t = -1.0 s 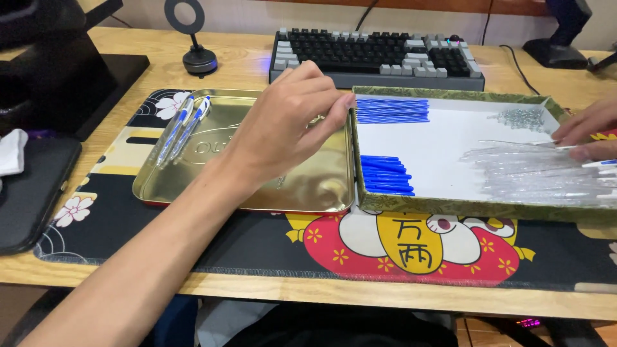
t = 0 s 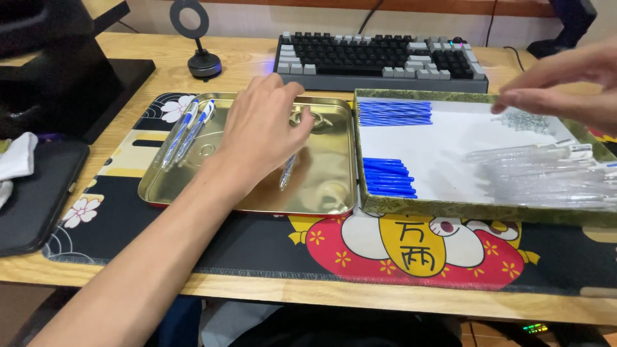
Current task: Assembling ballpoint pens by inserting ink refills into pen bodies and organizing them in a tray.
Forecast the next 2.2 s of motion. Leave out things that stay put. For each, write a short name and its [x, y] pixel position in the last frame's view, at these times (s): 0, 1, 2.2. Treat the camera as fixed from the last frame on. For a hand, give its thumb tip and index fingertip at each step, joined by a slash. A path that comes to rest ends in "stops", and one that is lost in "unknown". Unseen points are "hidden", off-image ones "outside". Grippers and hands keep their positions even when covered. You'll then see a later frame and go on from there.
blue and white ballpoint pen: [291, 159] [330, 78] [339, 92]
left hand: [303, 109]/[292, 109] [319, 87]/[343, 78] [325, 100]/[346, 98]
right hand: [499, 103]/[492, 107] [333, 114]/[373, 140] [343, 94]/[370, 124]

